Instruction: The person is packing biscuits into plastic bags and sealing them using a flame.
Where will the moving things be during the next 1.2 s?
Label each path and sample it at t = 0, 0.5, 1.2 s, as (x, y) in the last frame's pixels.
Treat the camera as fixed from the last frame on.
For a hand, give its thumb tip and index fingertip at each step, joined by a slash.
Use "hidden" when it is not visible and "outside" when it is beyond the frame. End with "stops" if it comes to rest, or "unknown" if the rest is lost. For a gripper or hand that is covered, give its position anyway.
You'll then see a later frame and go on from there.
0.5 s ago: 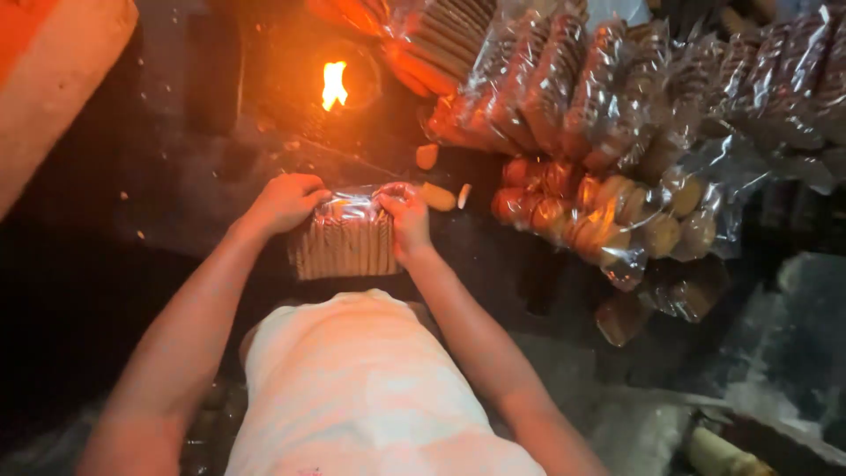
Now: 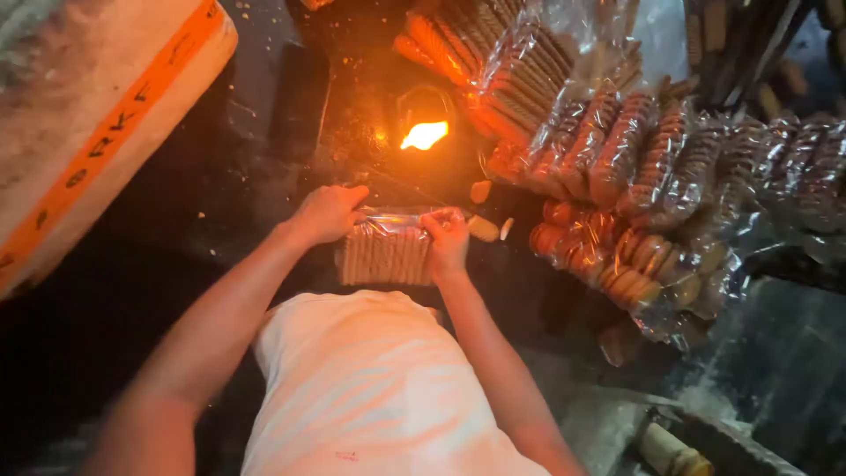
clear plastic bag of biscuits: (386, 250) (411, 192) (416, 197)
left hand: (362, 215)/(355, 202) (379, 142)/(371, 139) (388, 185)/(366, 178)
right hand: (423, 216)/(432, 214) (458, 155)/(468, 155) (479, 178)/(495, 172)

